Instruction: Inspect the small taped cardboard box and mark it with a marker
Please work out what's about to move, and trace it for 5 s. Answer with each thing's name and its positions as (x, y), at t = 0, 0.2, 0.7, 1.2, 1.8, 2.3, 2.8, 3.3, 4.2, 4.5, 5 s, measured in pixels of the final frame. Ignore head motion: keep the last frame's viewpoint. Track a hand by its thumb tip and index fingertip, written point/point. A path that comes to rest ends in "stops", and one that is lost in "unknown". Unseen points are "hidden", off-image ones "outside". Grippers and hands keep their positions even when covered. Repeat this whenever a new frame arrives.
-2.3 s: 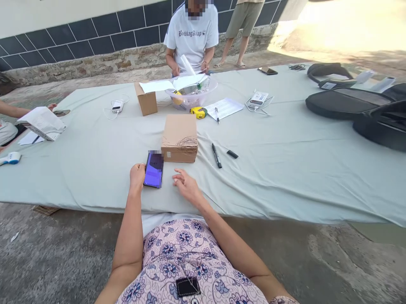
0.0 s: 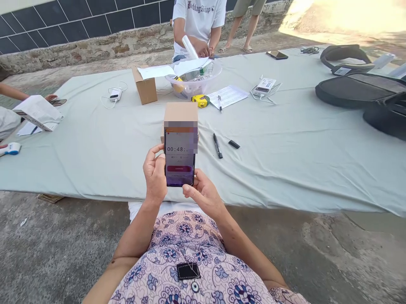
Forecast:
smartphone with lit screen: (180, 156) (176, 155) (155, 158) (137, 161) (128, 163) (118, 164) (129, 162) stops
small taped cardboard box: (181, 115) (181, 115) (181, 115) (181, 115) (181, 115) (181, 115) (181, 115) (181, 115) (184, 145) (186, 149) (187, 146)
left hand: (165, 151)/(165, 148) (162, 151)/(162, 148) (157, 153)/(157, 149) (154, 154)/(153, 150) (150, 155)/(150, 151) (146, 156)/(146, 152) (126, 162)/(127, 157) (142, 147)/(137, 138) (168, 147)/(159, 137) (169, 150)/(161, 138) (172, 160)/(160, 140)
right hand: (182, 184)/(181, 176) (190, 176)/(187, 171) (214, 166)/(209, 167) (201, 166)/(198, 165) (198, 167)/(196, 162) (195, 163)/(195, 166) (198, 159)/(200, 152) (196, 150)/(200, 139) (209, 155)/(211, 142) (215, 153)/(214, 146) (201, 150)/(217, 135)

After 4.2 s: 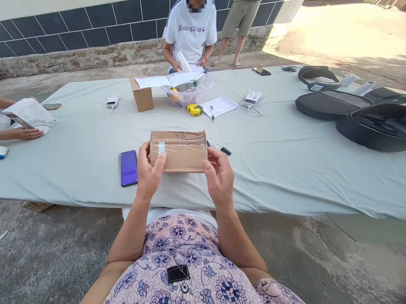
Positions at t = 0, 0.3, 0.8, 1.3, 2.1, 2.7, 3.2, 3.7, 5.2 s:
small taped cardboard box: (178, 151) (181, 154) (182, 152) (183, 150) (182, 151) (176, 149) (173, 146) (177, 147) (185, 146)
left hand: (163, 153)/(155, 143) (164, 156)/(157, 144) (167, 165)/(155, 145) (172, 169)/(162, 148) (171, 162)/(156, 143) (161, 155)/(144, 144) (156, 153)/(147, 141) (163, 154)/(147, 138) (180, 168)/(151, 137)
right hand: (202, 160)/(204, 148) (207, 158)/(207, 152) (194, 155)/(209, 142) (196, 155)/(213, 140) (198, 161)/(210, 143) (191, 170)/(206, 142) (192, 173)/(206, 144) (189, 169)/(209, 143) (192, 169)/(213, 142)

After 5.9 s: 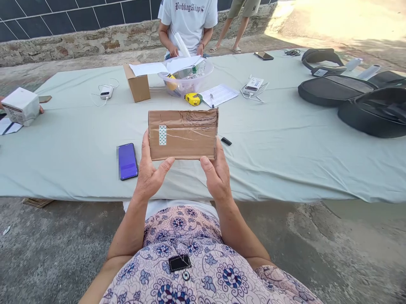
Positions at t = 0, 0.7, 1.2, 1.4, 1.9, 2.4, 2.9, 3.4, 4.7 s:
small taped cardboard box: (183, 135) (189, 134) (186, 134) (185, 135) (179, 136) (171, 140) (180, 151) (192, 147) (191, 140)
left hand: (173, 157)/(148, 126) (162, 160)/(150, 127) (169, 157)/(148, 127) (181, 159)/(149, 127) (170, 156)/(145, 127) (153, 155)/(140, 133) (156, 159)/(147, 135) (187, 175)/(171, 137) (192, 170)/(188, 156)
right hand: (200, 157)/(208, 132) (208, 159)/(216, 132) (202, 158)/(212, 132) (188, 159)/(208, 134) (197, 159)/(204, 134) (188, 168)/(207, 135) (193, 176)/(214, 135) (201, 158)/(214, 139) (194, 166)/(212, 143)

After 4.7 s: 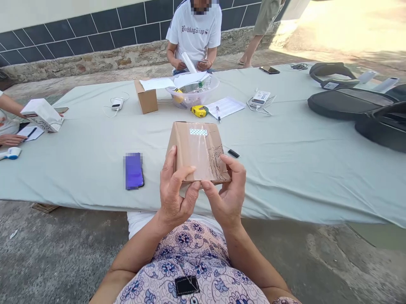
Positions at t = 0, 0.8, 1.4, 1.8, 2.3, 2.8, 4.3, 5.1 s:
small taped cardboard box: (198, 153) (199, 152) (207, 153) (202, 155) (201, 155) (198, 156) (184, 154) (181, 157)
left hand: (199, 183)/(195, 169) (191, 175)/(190, 163) (199, 179)/(196, 166) (200, 180)/(193, 166) (200, 185)/(192, 169) (197, 182)/(189, 168) (198, 174)/(188, 163) (141, 150)/(147, 151)
right hand: (201, 179)/(219, 157) (204, 176)/(214, 156) (211, 180)/(230, 156) (206, 181)/(222, 158) (207, 183)/(223, 157) unknown

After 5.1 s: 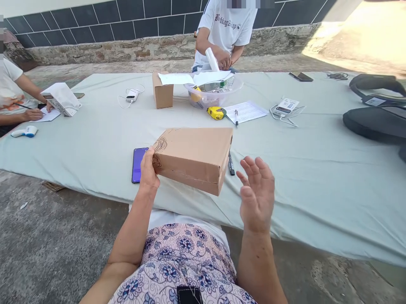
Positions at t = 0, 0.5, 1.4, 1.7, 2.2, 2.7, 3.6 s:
small taped cardboard box: (193, 159) (213, 153) (209, 159) (207, 158) (207, 159) (206, 159) (204, 155)
left hand: (152, 145)/(158, 147) (163, 152)/(172, 154) (212, 182)/(199, 154) (209, 179)/(198, 162) (193, 178)/(198, 163) (194, 177)/(197, 164) (203, 182)/(191, 153)
right hand: (242, 185)/(254, 160) (229, 193)/(245, 160) (221, 178)/(224, 157) (220, 180)/(220, 158) (220, 183)/(222, 158) (209, 180)/(221, 158) (209, 181)/(219, 159)

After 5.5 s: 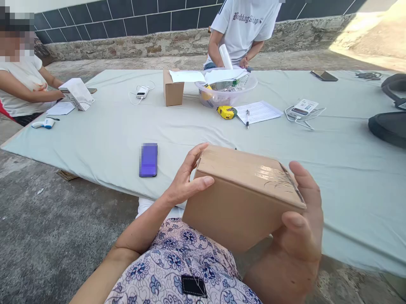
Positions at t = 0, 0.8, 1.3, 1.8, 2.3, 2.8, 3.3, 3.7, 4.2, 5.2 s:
small taped cardboard box: (240, 196) (222, 173) (225, 169) (225, 184) (214, 199) (210, 198) (191, 167) (199, 167) (211, 162) (211, 152)
left hand: (213, 181)/(210, 146) (231, 204)/(199, 146) (237, 213)/(208, 148) (219, 222)/(205, 151) (194, 184)/(191, 142) (193, 179)/(189, 143) (162, 144)/(178, 144) (163, 142)/(183, 145) (185, 153)/(176, 145) (190, 159)/(189, 145)

